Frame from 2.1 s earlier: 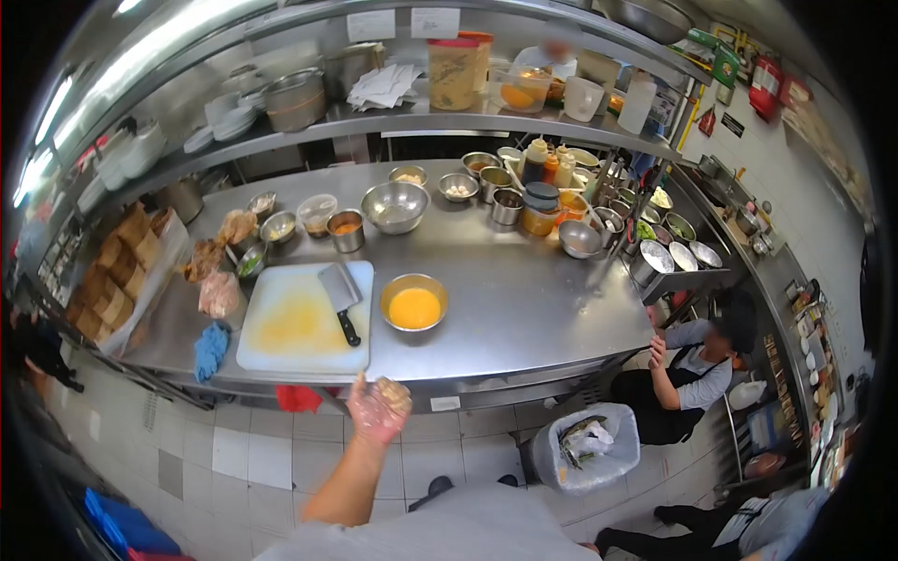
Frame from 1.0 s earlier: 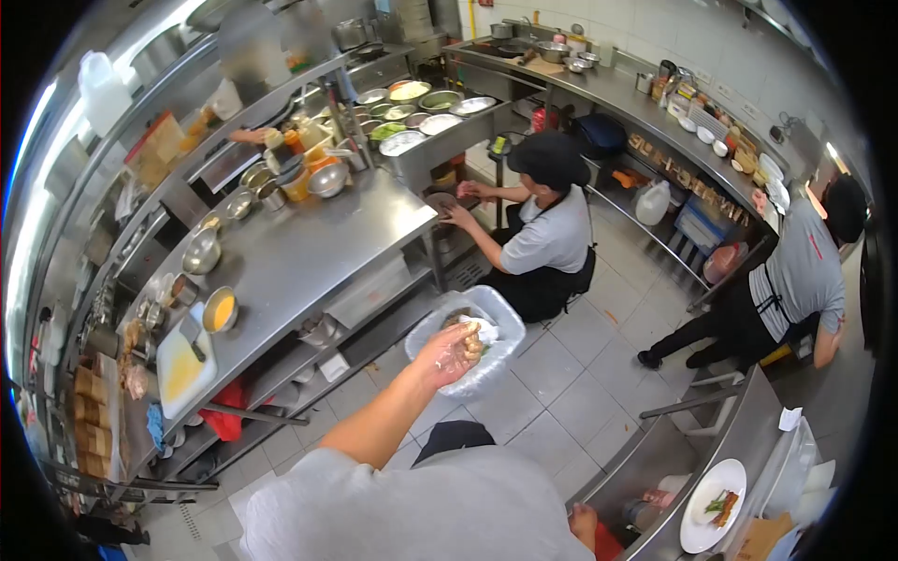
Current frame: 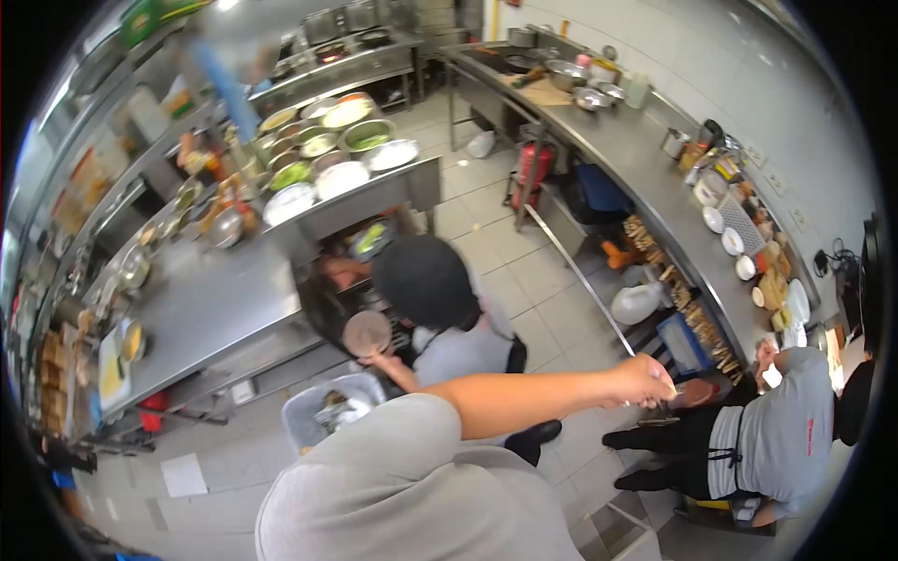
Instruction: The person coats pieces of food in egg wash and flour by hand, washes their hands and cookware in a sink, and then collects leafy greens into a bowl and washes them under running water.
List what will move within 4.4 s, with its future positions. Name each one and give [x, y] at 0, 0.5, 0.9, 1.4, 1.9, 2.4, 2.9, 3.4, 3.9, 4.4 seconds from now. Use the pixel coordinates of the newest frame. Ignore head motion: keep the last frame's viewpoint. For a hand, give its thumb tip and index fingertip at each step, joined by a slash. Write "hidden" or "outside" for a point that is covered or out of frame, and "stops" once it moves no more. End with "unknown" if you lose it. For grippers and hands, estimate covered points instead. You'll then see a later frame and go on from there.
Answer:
left hand: [673, 391]/[668, 393] [652, 192]/[651, 195] [549, 123]/[549, 126] [469, 81]/[469, 84] [418, 80]/[419, 82] [408, 47]/[409, 48] [484, 30]/[485, 31] [523, 54]/[524, 56] [522, 57]/[525, 61] [525, 65]/[523, 68]
right hand: [565, 526]/[565, 530] [663, 389]/[663, 393] [640, 242]/[640, 243] [565, 133]/[563, 133] [499, 65]/[497, 65] [490, 37]/[491, 34] [520, 63]/[530, 67] [531, 58]/[526, 65] [528, 54]/[520, 59] [530, 55]/[527, 56]

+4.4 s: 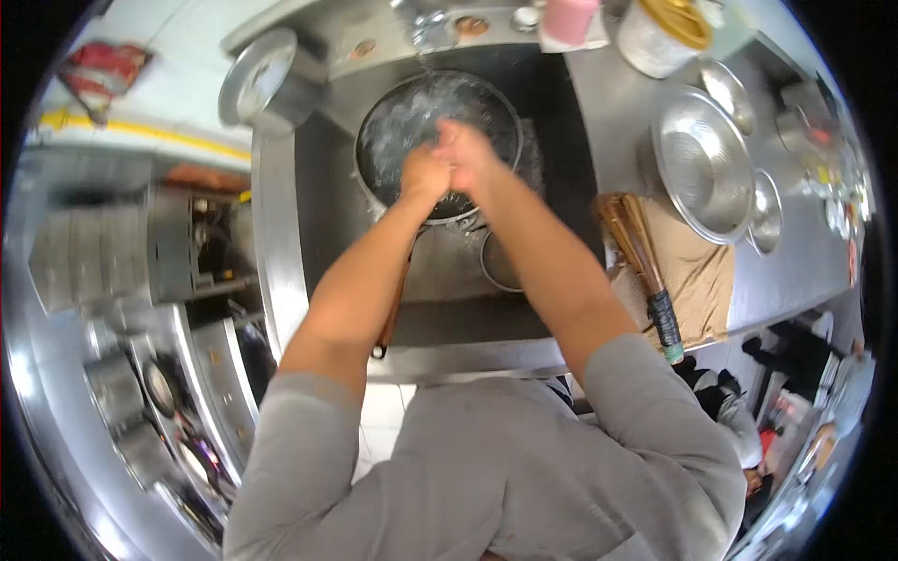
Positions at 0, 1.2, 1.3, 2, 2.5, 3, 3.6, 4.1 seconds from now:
medium steel mixing bowl: hidden hidden hidden [522, 244] [484, 125] [443, 127] [462, 104] [707, 288]
left hand: [446, 148]/[439, 154] [445, 187]/[453, 188] [441, 175]/[449, 180] [346, 312]/[334, 292] [343, 300]/[326, 282] [348, 300]/[334, 284] [346, 298]/[338, 288] [347, 301]/[340, 291]
right hand: [437, 115]/[435, 131] [464, 169]/[476, 169] [469, 229]/[492, 238] [491, 264]/[493, 260] [425, 100]/[441, 111] [412, 146]/[425, 124] [422, 117]/[443, 101] [393, 250]/[368, 209]

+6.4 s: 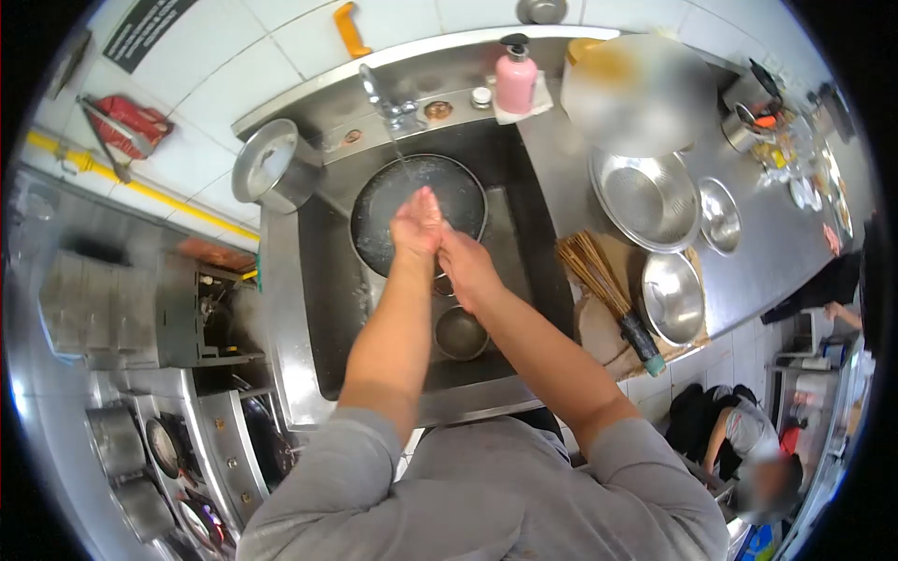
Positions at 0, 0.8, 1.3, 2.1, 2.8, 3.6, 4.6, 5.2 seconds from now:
small steel bowl: [460, 334] [460, 334] [460, 334] [452, 333] [404, 222] [428, 162] [405, 144] [602, 263]
left hand: [402, 203]/[414, 189] [383, 216]/[409, 214] [432, 274]/[425, 254] [334, 375]/[329, 369] [387, 218]/[369, 209] [403, 168]/[408, 164] [410, 138]/[414, 140] [565, 230]/[603, 214]
right hand: [441, 223]/[431, 232] [391, 224]/[395, 225] [447, 240]/[440, 257] [422, 311]/[450, 309] [406, 264]/[407, 259] [497, 250]/[504, 224] [482, 541]/[484, 538] outside

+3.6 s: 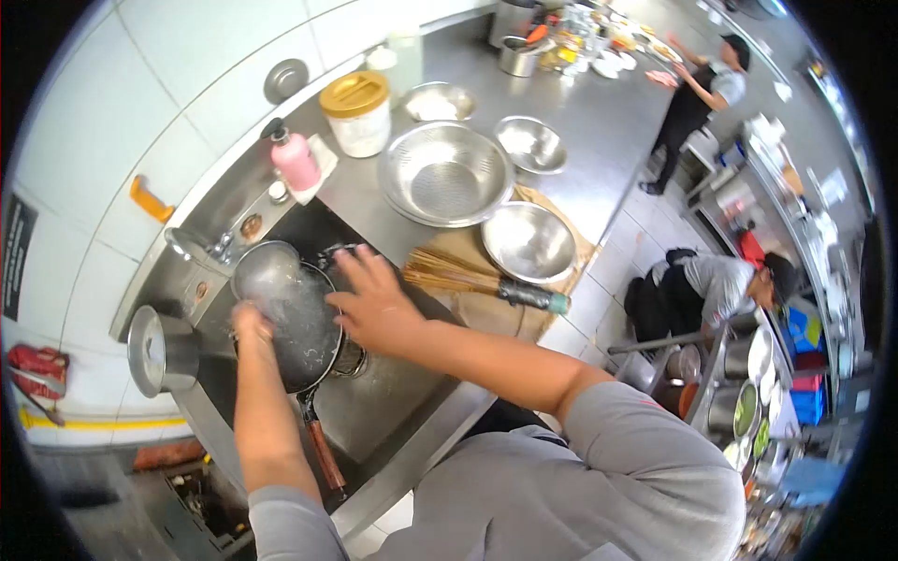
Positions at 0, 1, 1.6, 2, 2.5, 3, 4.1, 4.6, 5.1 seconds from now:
small steel bowl: [268, 275] [240, 267] [410, 253] [506, 253] [679, 300] [650, 341] [715, 380] [719, 393] [711, 380]
bunch of green lettuce leaves: hidden [764, 439] [764, 439] [764, 439] [764, 439] [772, 441] [792, 410] [728, 394] [721, 383]
left hand: [252, 292]/[255, 286] [242, 264]/[246, 264] [380, 265]/[398, 230] [494, 269]/[497, 232] [683, 301]/[703, 280] [666, 337]/[664, 320] [722, 386]/[720, 377] [724, 396]/[720, 387] [717, 384]/[715, 378]
right hand: [342, 318]/[334, 293] [559, 533]/[559, 530] [666, 485]/[679, 476] [740, 504]/[740, 511] [769, 448]/[782, 434] [777, 447]/[782, 441] [791, 415]/[795, 405] [778, 427]/[779, 422] [764, 455]/[770, 453]

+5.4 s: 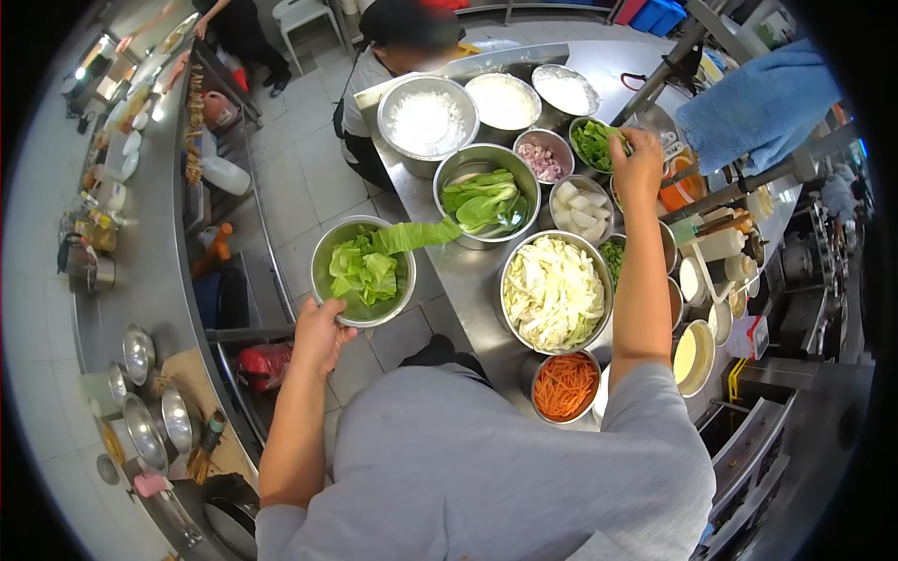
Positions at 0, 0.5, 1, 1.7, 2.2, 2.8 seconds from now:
small steel bowl: [363, 271] [346, 282] [250, 378] [212, 534] [194, 518] [202, 549]
bunch of green lettuce leaves: [365, 268] [343, 282] [251, 381] [214, 534] [195, 517] [204, 549]
left hand: [341, 297]/[343, 285] [325, 311]/[327, 295] [246, 405]/[245, 385] [221, 549]/[218, 548] [200, 535]/[190, 534] outside
right hand: [615, 137]/[620, 128] [444, 213]/[435, 199] [243, 385]/[201, 374] [256, 522]/[237, 508] [249, 522]/[238, 509] [198, 541]/[205, 537]

